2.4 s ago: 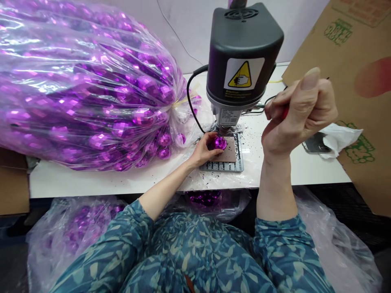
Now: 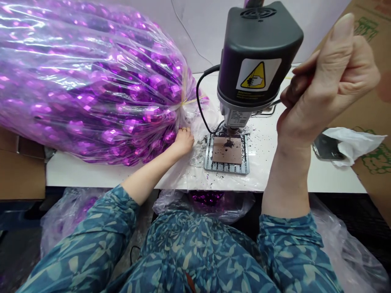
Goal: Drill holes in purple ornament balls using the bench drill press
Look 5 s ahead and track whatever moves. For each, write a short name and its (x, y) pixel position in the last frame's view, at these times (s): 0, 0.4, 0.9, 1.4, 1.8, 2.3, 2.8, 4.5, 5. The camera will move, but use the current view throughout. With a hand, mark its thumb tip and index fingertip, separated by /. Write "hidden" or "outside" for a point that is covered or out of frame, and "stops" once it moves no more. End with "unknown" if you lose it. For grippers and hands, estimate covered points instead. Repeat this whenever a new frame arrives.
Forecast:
drill press feed lever with red grip: (288, 96) (288, 98) (289, 98) (290, 99) (285, 118) (275, 123) (274, 122) (295, 100) (293, 102)
purple ornament ball: (200, 137) (205, 136) (221, 143) (229, 146) (229, 146) (229, 147) (228, 147) hidden hidden
left hand: (190, 141)/(191, 140) (205, 135)/(207, 128) (222, 144)/(216, 137) (231, 154)/(225, 140) stops
right hand: (352, 22)/(297, 73) (355, 23)/(298, 75) (354, 27)/(298, 75) (351, 31)/(298, 78) (337, 84)/(282, 113) (310, 127)/(281, 136) (310, 120)/(278, 134) (351, 48)/(292, 94) (347, 51)/(289, 94)

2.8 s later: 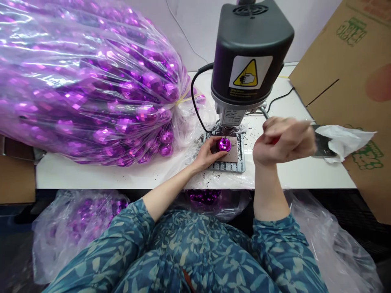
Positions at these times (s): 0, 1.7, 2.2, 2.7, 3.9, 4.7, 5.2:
drill press feed lever with red grip: (268, 120) (287, 98) (286, 99) (286, 101) (288, 107) (280, 118) (269, 119)
purple ornament ball: hidden hidden hidden (202, 123) (221, 144) (224, 145) (224, 145)
right hand: (302, 117)/(271, 132) (339, 46)/(284, 92) (335, 48)/(282, 92) (338, 53)/(284, 94) (333, 64)/(282, 103) (326, 82)/(276, 116) (305, 120)/(276, 134)

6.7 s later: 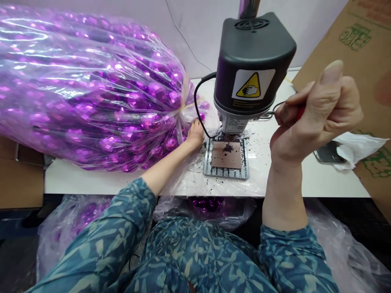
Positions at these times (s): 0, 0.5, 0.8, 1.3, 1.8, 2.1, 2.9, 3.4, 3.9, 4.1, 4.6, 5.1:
drill press feed lever with red grip: (287, 112) (287, 117) (288, 118) (288, 119) (288, 119) (288, 119) (273, 128) (280, 128) (287, 111) (286, 110) (288, 112) (288, 115)
purple ornament ball: hidden (203, 125) (198, 149) (219, 147) (225, 151) (227, 150) (227, 151) (227, 151) (218, 206) hidden hidden hidden
left hand: (203, 127)/(205, 125) (208, 128)/(207, 124) (201, 151)/(194, 140) (222, 151)/(214, 141) (228, 159)/(224, 144) (231, 160)/(226, 144) (231, 160)/(225, 145) (232, 160)/(225, 144) (218, 223)/(223, 212) (209, 168)/(212, 166) (193, 129)/(195, 125) (194, 139)/(198, 130)
right hand: (340, 69)/(285, 105) (336, 78)/(284, 112) (337, 78)/(283, 111) (338, 80)/(285, 112) (339, 80)/(286, 112) (339, 79)/(284, 112) (306, 131)/(281, 143) (319, 105)/(277, 130) (338, 61)/(288, 101) (341, 60)/(289, 100) (342, 65)/(286, 104) (339, 66)/(285, 104)

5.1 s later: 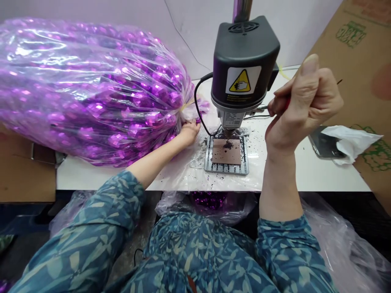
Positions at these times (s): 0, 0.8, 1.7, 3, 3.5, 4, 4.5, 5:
drill press feed lever with red grip: (277, 107) (278, 106) (278, 107) (266, 122) (273, 106) (276, 95) stops
purple ornament ball: (197, 123) (211, 145) (222, 146) (227, 148) (226, 148) (216, 195) hidden hidden
left hand: (195, 137)/(199, 128) (208, 138)/(213, 141) (225, 152)/(222, 139) (231, 156)/(227, 141) (232, 155)/(226, 141) (219, 212)/(227, 200) (192, 140)/(193, 140) (207, 140)/(204, 133)
right hand: (315, 61)/(275, 98) (317, 65)/(276, 98) (316, 67)/(275, 100) (290, 129)/(268, 135) (316, 51)/(276, 94) (311, 23)/(281, 74) (314, 22)/(276, 71) (320, 29)/(281, 75)

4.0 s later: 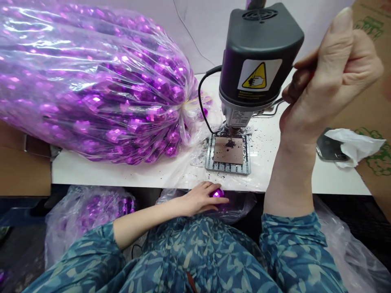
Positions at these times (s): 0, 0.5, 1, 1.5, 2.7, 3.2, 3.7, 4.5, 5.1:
drill press feed lever with red grip: (291, 94) (290, 95) (291, 96) (292, 97) (280, 122) (276, 123) (290, 101) (293, 99) (295, 99)
purple ornament ball: hidden hidden (208, 140) (221, 141) (229, 147) (229, 146) (224, 155) hidden hidden
left hand: (219, 212)/(227, 200) (193, 137)/(195, 138) (209, 139)/(207, 131) (223, 144)/(218, 136) (234, 155)/(228, 141) (234, 155)/(228, 141) (230, 163)/(223, 150) (207, 122)/(212, 118) (209, 119)/(208, 113)
right hand: (343, 11)/(300, 70) (355, 8)/(295, 67) (364, 16)/(300, 72) (364, 17)/(303, 72) (322, 111)/(285, 132) (291, 133)/(277, 140) (353, 28)/(297, 83) (349, 40)/(292, 89) (351, 41)/(293, 89)

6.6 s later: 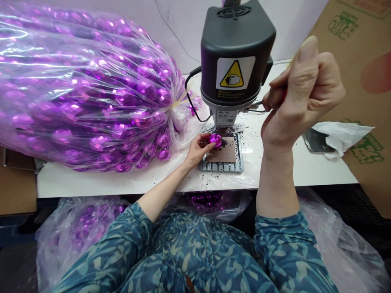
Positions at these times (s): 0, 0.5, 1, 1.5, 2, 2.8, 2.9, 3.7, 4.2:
drill press feed lever with red grip: (273, 99) (272, 100) (273, 101) (267, 118) (261, 118) (272, 87) (271, 88) (272, 83) (271, 87)
purple ornament ball: (215, 141) (218, 144) (221, 145) (221, 145) (222, 146) (216, 164) (218, 195) hidden hidden
left hand: (216, 143)/(210, 135) (222, 150)/(215, 137) (225, 153)/(218, 139) (226, 155)/(219, 140) (226, 154)/(219, 140) (221, 175)/(219, 163) (215, 209)/(225, 202) unknown
right hand: (313, 46)/(273, 89) (315, 45)/(272, 90) (313, 48)/(274, 91) (306, 83)/(267, 118) (287, 122)/(268, 135) outside/(276, 64) outside/(275, 64) outside/(275, 65) outside/(273, 66)

